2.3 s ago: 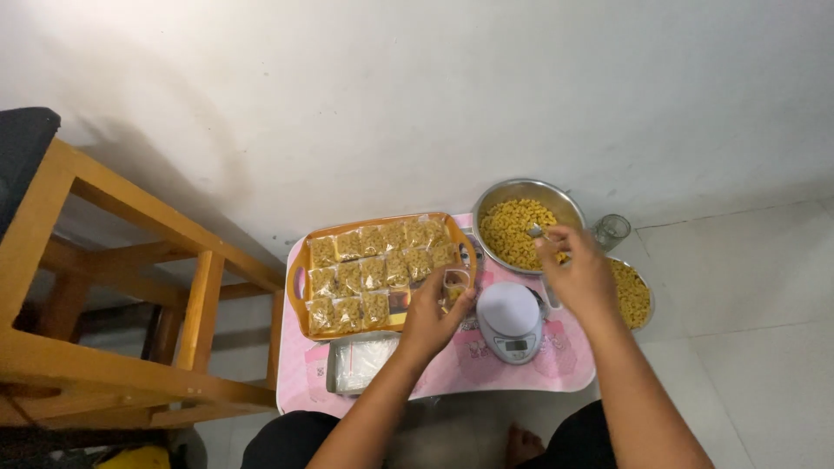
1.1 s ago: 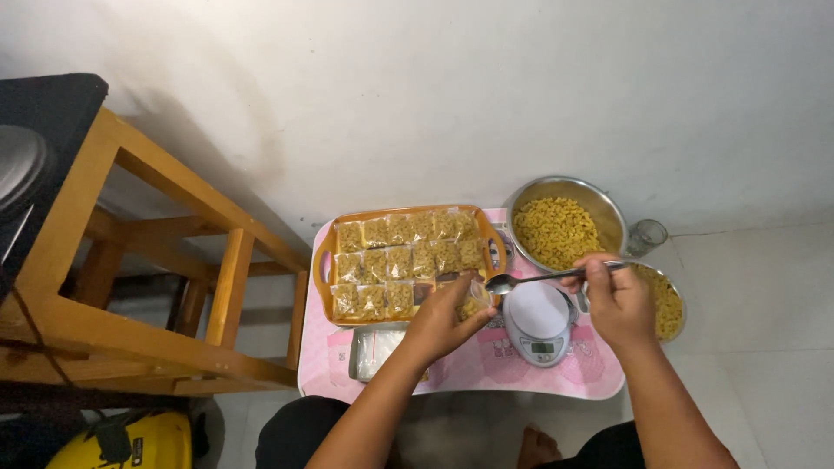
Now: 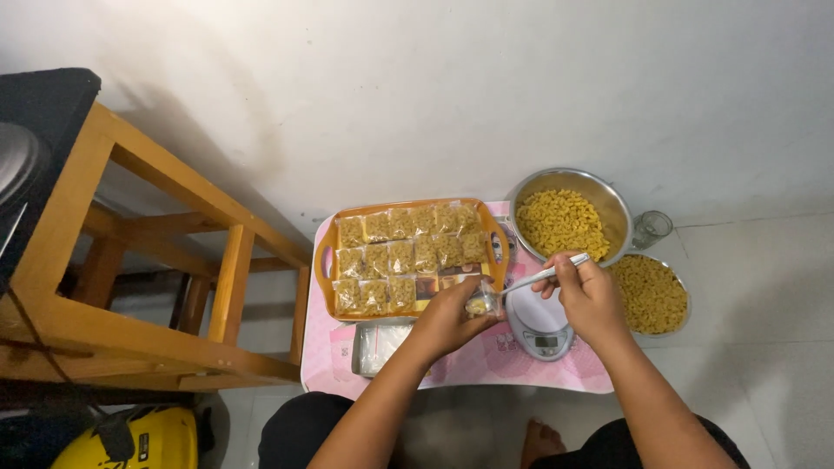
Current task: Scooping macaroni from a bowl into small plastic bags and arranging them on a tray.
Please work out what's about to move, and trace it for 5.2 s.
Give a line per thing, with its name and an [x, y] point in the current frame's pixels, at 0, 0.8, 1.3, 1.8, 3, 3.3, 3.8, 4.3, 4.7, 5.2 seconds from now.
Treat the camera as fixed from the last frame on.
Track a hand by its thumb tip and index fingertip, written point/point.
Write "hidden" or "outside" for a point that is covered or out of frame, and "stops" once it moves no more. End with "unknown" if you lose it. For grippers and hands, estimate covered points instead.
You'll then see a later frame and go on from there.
long metal spoon: [534, 278] [542, 275] [541, 273] [542, 272] [546, 270] [538, 271] [544, 270] [599, 223] [600, 231] [592, 234]
small clear zip bag of macaroni: [480, 302] [483, 294] [486, 297] [483, 298] [481, 297] [479, 298] [485, 296] [471, 292] [479, 292] [510, 302]
left hand: [494, 325]/[489, 282] [497, 317]/[486, 274] [493, 323]/[488, 279] [494, 322]/[491, 277] [495, 317]/[489, 281] [494, 318]/[491, 280] [500, 321]/[494, 281] [492, 306]/[477, 271] [477, 285]/[482, 281] [503, 287]/[505, 286]
right hand: [560, 257]/[543, 271] [570, 258]/[553, 270] [571, 256]/[552, 268] [574, 255]/[554, 267] [582, 250]/[564, 262] [571, 253]/[552, 265] [577, 248]/[563, 258] [633, 222]/[619, 223] [627, 235]/[624, 232] [588, 258]/[597, 242]

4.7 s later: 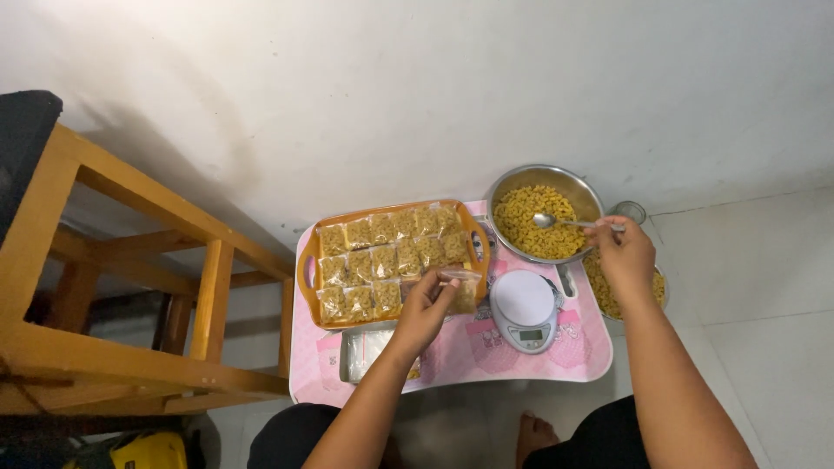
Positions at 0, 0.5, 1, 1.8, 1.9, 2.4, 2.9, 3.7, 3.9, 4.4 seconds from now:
small clear zip bag of macaroni: [460, 292] [492, 300] [528, 297] [530, 297] [530, 297] [530, 297] [530, 297] [530, 297] [528, 298] [473, 298]
left hand: [458, 285]/[463, 281] [484, 285]/[486, 285] [514, 291]/[510, 287] [487, 265]/[477, 256] [485, 264]/[476, 253] [489, 267]/[479, 256] [493, 271]/[485, 258] [508, 286]/[504, 263] [517, 292]/[517, 268] [480, 312]/[463, 273]
right hand: [603, 227]/[600, 224] [565, 251]/[573, 235] [541, 285]/[540, 283] [564, 270]/[566, 290] [562, 271]/[569, 293] [568, 270]/[567, 288] [569, 269]/[569, 287] [565, 264]/[565, 282] [543, 287]/[541, 266] [484, 303]/[483, 295]

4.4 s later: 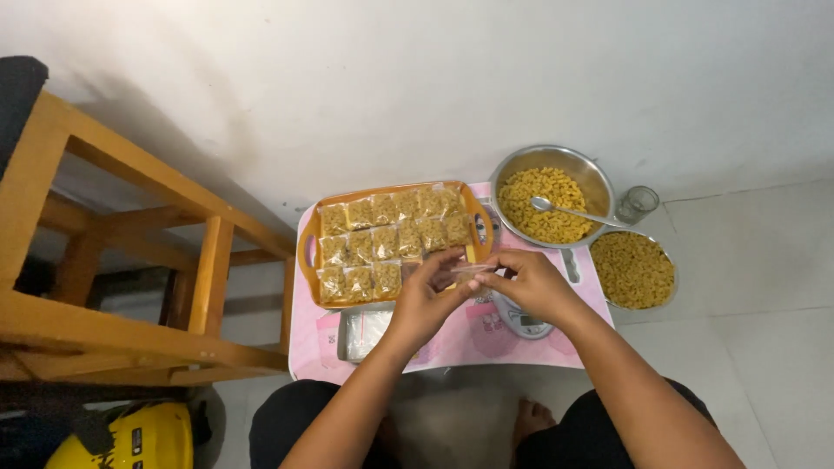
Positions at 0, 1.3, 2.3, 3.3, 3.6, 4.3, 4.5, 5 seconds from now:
small clear zip bag of macaroni: [472, 278] [463, 304] [462, 291] [464, 280] [467, 279] [459, 288] [458, 288] [456, 298]
left hand: [478, 290]/[462, 251] [464, 288]/[468, 283] [460, 289]/[469, 282] [479, 310]/[473, 290] [476, 303]/[477, 293] [464, 289]/[461, 289] stops
right hand: [482, 282]/[482, 274] [472, 291]/[469, 287] [480, 285]/[478, 282] [465, 306]/[468, 250] [471, 301]/[477, 244] [478, 294]/[476, 254] [476, 296]/[474, 255] [469, 295]/[466, 265]

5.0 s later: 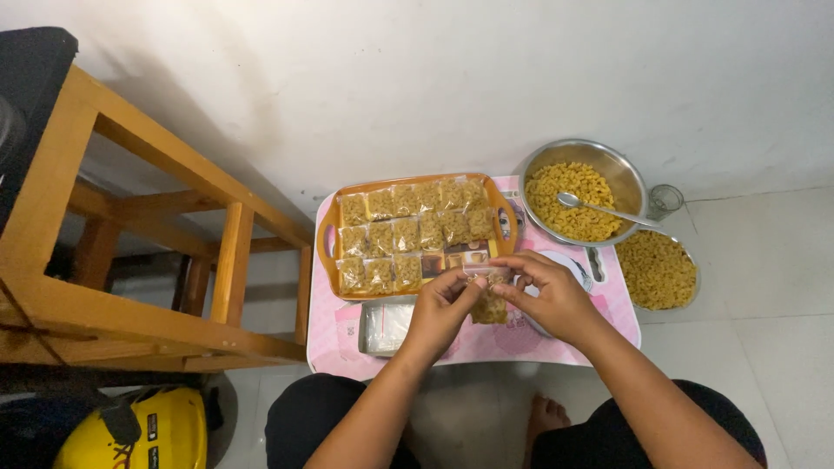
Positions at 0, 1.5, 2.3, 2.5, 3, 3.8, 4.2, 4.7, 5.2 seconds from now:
small clear zip bag of macaroni: [489, 297] [486, 287] [445, 258] [437, 264] [430, 265] stops
left hand: [485, 282]/[484, 287] [463, 271]/[472, 270] [361, 224]/[372, 217] [362, 223]/[373, 215] [363, 226]/[373, 218] [389, 242]/[386, 231] [400, 331]/[401, 303] [378, 310]/[379, 314] [387, 327]/[377, 308]
right hand: [495, 293]/[493, 262] [503, 274]/[499, 266] [461, 243]/[464, 243] [451, 253]/[453, 256] [443, 270]/[451, 257] [494, 277]/[500, 257] [567, 263]/[573, 247] [560, 265]/[566, 249] [559, 268]/[563, 250]

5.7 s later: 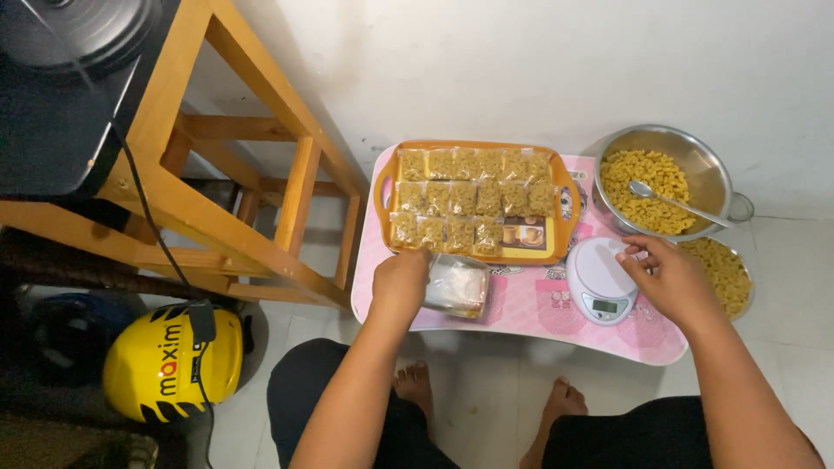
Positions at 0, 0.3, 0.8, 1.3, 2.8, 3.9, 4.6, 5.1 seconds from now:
small clear zip bag: [450, 283] [461, 280] [545, 273] [553, 264] [548, 284] [549, 288] [546, 280] [550, 279]
left hand: [418, 271]/[418, 272] [450, 256]/[451, 259] [534, 272]/[542, 274] [561, 282]/[554, 287] [542, 287]/[535, 297] [558, 301]/[571, 255] [555, 295]/[563, 254] [558, 295]/[566, 256]
right hand: [624, 262]/[630, 245] [611, 266]/[614, 249] [554, 284]/[543, 280] [557, 285]/[555, 283] [558, 279]/[561, 281] [563, 288]/[558, 289] [555, 289]/[559, 280] [556, 290]/[559, 276]

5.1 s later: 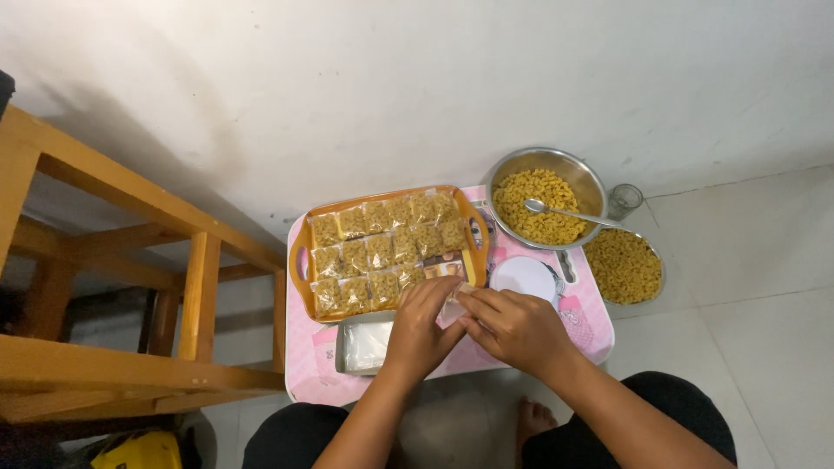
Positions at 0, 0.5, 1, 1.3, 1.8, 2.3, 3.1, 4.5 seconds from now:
long metal spoon: [573, 215] [573, 215] [577, 207] [551, 202] [569, 202] [571, 201] [476, 250] [559, 206]
small clear zip bag: [455, 306] [421, 260] [419, 270] [421, 271] [423, 273] [427, 269] stops
left hand: [469, 318]/[463, 281] [434, 274]/[418, 243] [435, 281]/[419, 251] [437, 283]/[422, 253] [438, 285]/[423, 254] stops
right hand: [460, 317]/[463, 301] [584, 202]/[610, 186] [605, 209]/[601, 216] [590, 209]/[585, 206] [592, 212]/[591, 208] [605, 209]/[600, 206] [519, 254]/[513, 248] [587, 210]/[583, 208]

